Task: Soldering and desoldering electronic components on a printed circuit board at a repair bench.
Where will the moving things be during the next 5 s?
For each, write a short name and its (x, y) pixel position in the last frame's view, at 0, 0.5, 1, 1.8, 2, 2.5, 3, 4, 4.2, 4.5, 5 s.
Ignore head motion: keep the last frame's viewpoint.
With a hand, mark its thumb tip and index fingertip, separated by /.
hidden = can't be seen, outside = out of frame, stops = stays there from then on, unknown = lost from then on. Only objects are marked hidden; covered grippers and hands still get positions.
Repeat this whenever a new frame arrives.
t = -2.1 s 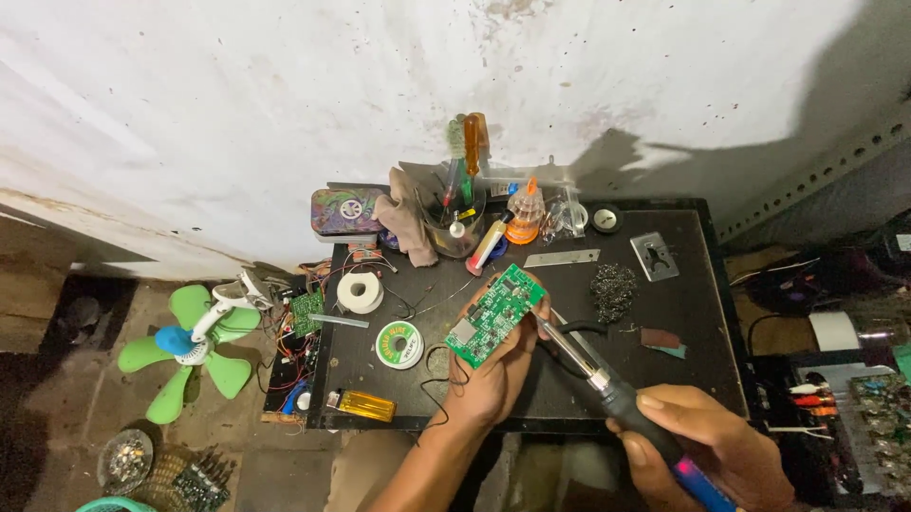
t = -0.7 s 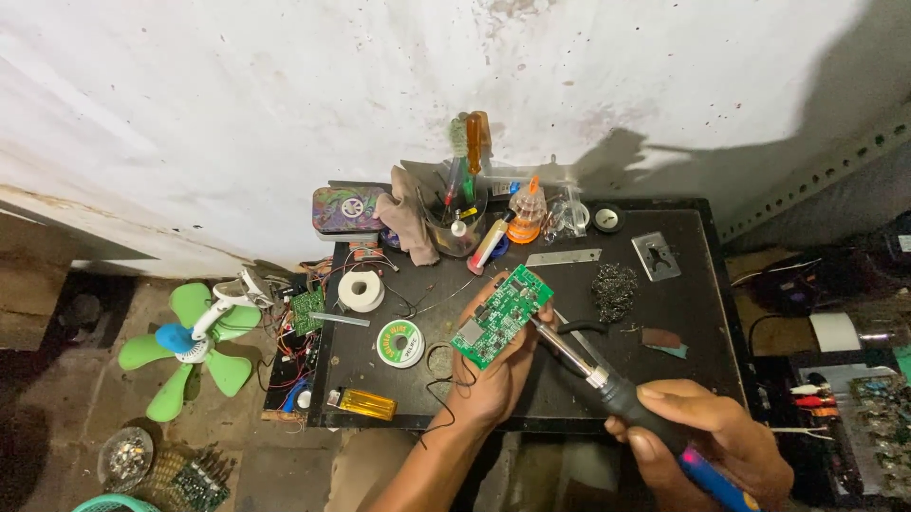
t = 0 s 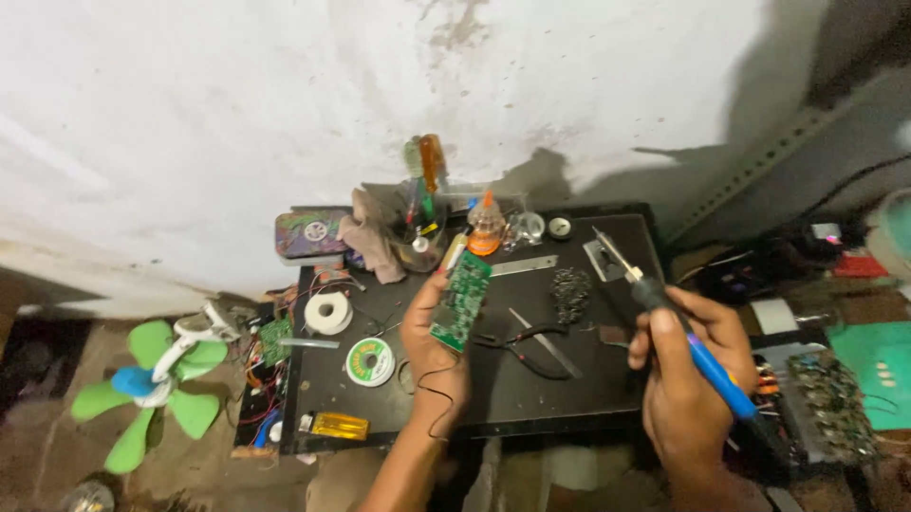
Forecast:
green circuit board with black wire: (461, 300) (449, 312) (451, 348) (496, 420) (513, 504) (487, 420) (517, 382) (582, 398) (595, 421) (611, 423) (630, 399)
blue and black soldering iron: (665, 316) (669, 302) (646, 293) (634, 284) stops
left hand: (470, 299)/(453, 274) (451, 294)/(442, 272) (440, 309)/(431, 294) (479, 325)/(482, 304) (502, 352)/(503, 332) (491, 344)/(497, 325) (515, 353)/(514, 297) (545, 388)/(553, 324) (551, 406)/(558, 335) (566, 421)/(562, 356) (565, 404)/(566, 325)
right hand: (664, 315)/(672, 295) (663, 290)/(652, 284) (653, 286)/(635, 277) (629, 295)/(602, 295) (609, 305)/(592, 301) (510, 355)/(498, 315) (534, 364)/(532, 298) (558, 392)/(564, 328) (562, 400)/(572, 341) (574, 407)/(572, 357) (589, 389)/(588, 338)

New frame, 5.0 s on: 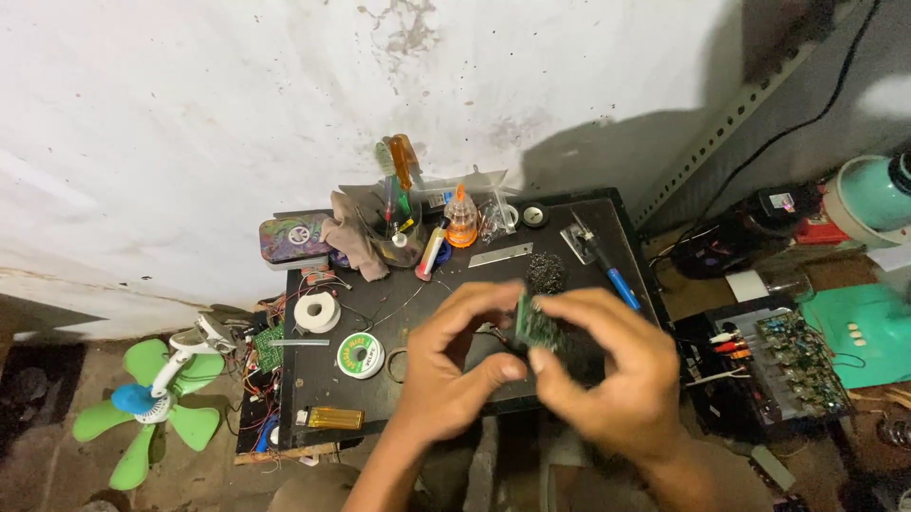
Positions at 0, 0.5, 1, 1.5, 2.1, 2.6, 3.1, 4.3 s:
green circuit board with black wire: (535, 324) (585, 305) (590, 304) (602, 323) (467, 365) stops
blue and black soldering iron: (602, 262) (602, 262) (602, 262) (602, 262) (602, 262) (602, 262) (597, 266) (603, 315)
left hand: (517, 357)/(520, 292) (560, 345)/(591, 335) (617, 382)/(636, 390) (586, 338)/(597, 366) (323, 275)/(350, 295) (327, 275)/(354, 297) (392, 258)/(418, 281) (607, 315)/(603, 328)
right hand: (546, 349)/(542, 303) (616, 301)/(548, 288) (623, 308)/(551, 289) (640, 321)/(562, 297) (463, 382)/(481, 362) (568, 319)/(565, 308) (602, 296)/(605, 293) (594, 357)/(588, 346)

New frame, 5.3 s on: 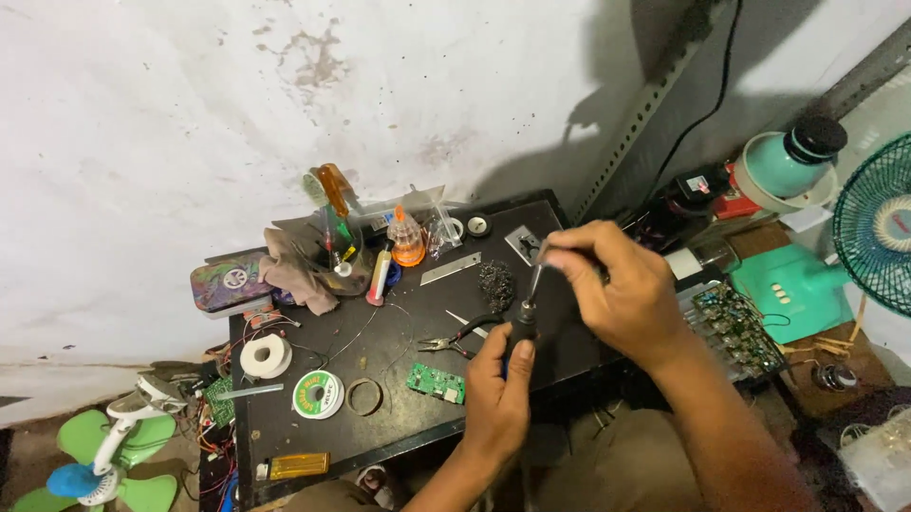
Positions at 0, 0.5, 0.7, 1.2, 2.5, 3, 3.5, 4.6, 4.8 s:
blue and black soldering iron: (521, 330) (456, 336) (435, 335) (439, 334) (471, 339) (463, 350) stops
small piece of sandpaper: (548, 253) (554, 231) (588, 224) (544, 239) (511, 250) (512, 258) (523, 240) (527, 231) (513, 245)
left hand: (524, 341)/(538, 336) (509, 337)/(523, 333) (496, 332)/(515, 321) (500, 335)/(519, 322) (505, 336)/(533, 355) (502, 334)/(529, 361) stops
right hand: (561, 249)/(564, 237) (575, 225)/(574, 214) (600, 224)/(589, 213) (561, 243)/(557, 230) (536, 246)/(525, 233) (542, 247)/(532, 236) (544, 236)/(531, 228) (548, 232)/(537, 223) (539, 241)/(527, 229)

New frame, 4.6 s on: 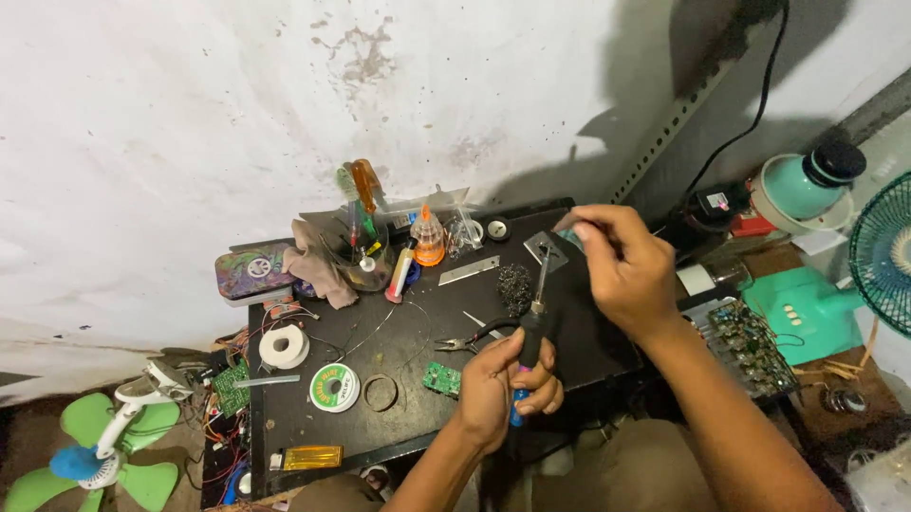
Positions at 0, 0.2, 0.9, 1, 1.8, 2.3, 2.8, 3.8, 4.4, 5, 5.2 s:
blue and black soldering iron: (531, 333) (532, 332) (530, 331) (533, 334) (531, 331) (528, 325) (532, 324) (534, 340) (534, 328) (515, 320) (522, 319)
small piece of sandpaper: (567, 229) (552, 241) (559, 237) (571, 227) (553, 246) (589, 225) (574, 221) (568, 256) (591, 220) (576, 243) (552, 316)
left hand: (525, 330)/(550, 362) (526, 330)/(552, 363) (549, 344)/(537, 352) (549, 344)/(535, 354) (548, 343)/(529, 350) (544, 338)/(535, 339) (528, 335)/(556, 344) (525, 335)/(550, 376) (535, 333)/(543, 370) (535, 329)/(519, 342) (539, 327)/(526, 331)
right hand: (579, 233)/(570, 224) (570, 242)/(560, 229) (577, 234)/(569, 220) (583, 230)/(576, 216) (567, 244)/(561, 231) (605, 225)/(605, 209) (587, 227)/(581, 212) (587, 245)/(582, 231) (607, 220)/(604, 204) (589, 241)/(584, 230) (556, 309)/(550, 299)

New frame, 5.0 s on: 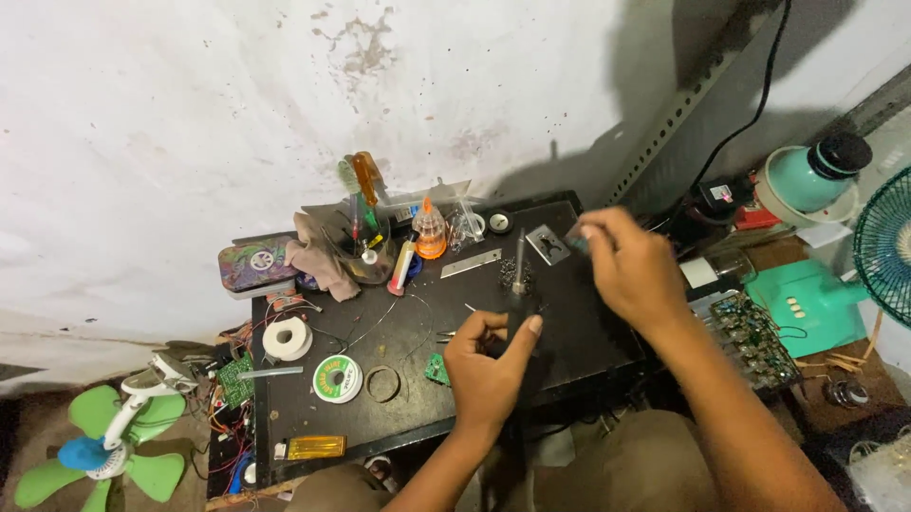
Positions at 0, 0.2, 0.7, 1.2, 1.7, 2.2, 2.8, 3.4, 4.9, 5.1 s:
green circuit board with black wire: (438, 370) (438, 370) (438, 370) (438, 370) (464, 382) (462, 355) (469, 360) (467, 356) (479, 323) (449, 321)
blue and black soldering iron: (515, 313) (523, 312) (505, 314) (535, 327) (564, 272) (570, 285) (551, 313) (524, 327) (536, 336) (566, 337)
small piece of sandpaper: (576, 236) (553, 310) hidden hidden hidden hidden hidden hidden hidden hidden
left hand: (536, 322)/(519, 335) (540, 320)/(527, 324) (533, 319)/(514, 341) (548, 355)/(540, 339) (452, 414)/(459, 372) (464, 355)/(477, 356) (468, 330)/(491, 325) (449, 317)/(479, 326) (465, 327)/(472, 307) (460, 329)/(459, 307)
right hand: (590, 234)/(585, 223) (557, 303)/(551, 292) (563, 439)/(544, 430) (586, 329)/(555, 303) (578, 272)/(572, 258) (569, 297)/(571, 261) (508, 344)/(531, 285) (494, 369)/(508, 301) (489, 389)/(510, 325) (569, 377)/(552, 316)

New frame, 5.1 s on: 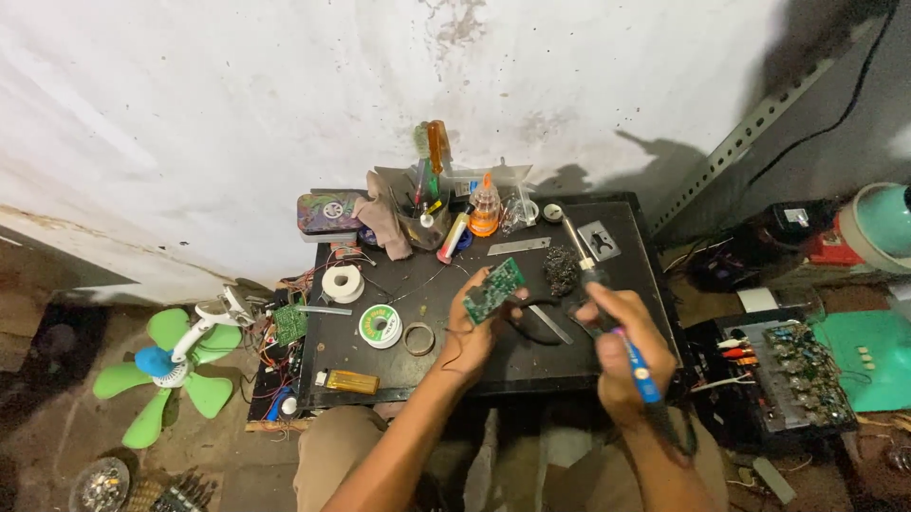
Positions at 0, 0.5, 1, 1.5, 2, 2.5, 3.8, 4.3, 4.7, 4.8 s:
green circuit board with black wire: (492, 290) (475, 286) (474, 277) (469, 287) (469, 288) (466, 288) stops
blue and black soldering iron: (606, 307) (612, 335) (574, 359) (567, 366) (563, 367) (558, 368) (554, 368) (547, 369) (552, 372) (558, 369)
left hand: (503, 296)/(505, 276) (492, 295)/(515, 282) (487, 286)/(492, 281) (482, 298)/(475, 259) (481, 296)/(483, 260) (479, 292)/(482, 264) (475, 293)/(468, 261) (474, 285)/(482, 269) (474, 289)/(478, 268) (476, 292)/(481, 272)
right hand: (603, 341)/(596, 288) (605, 345)/(618, 308) (558, 366)/(573, 333) (553, 375)/(571, 344) (550, 374)/(568, 346) (545, 376)/(562, 347) (540, 376)/(558, 348) (533, 377)/(548, 349) (540, 382)/(555, 349) (548, 383)/(561, 347)

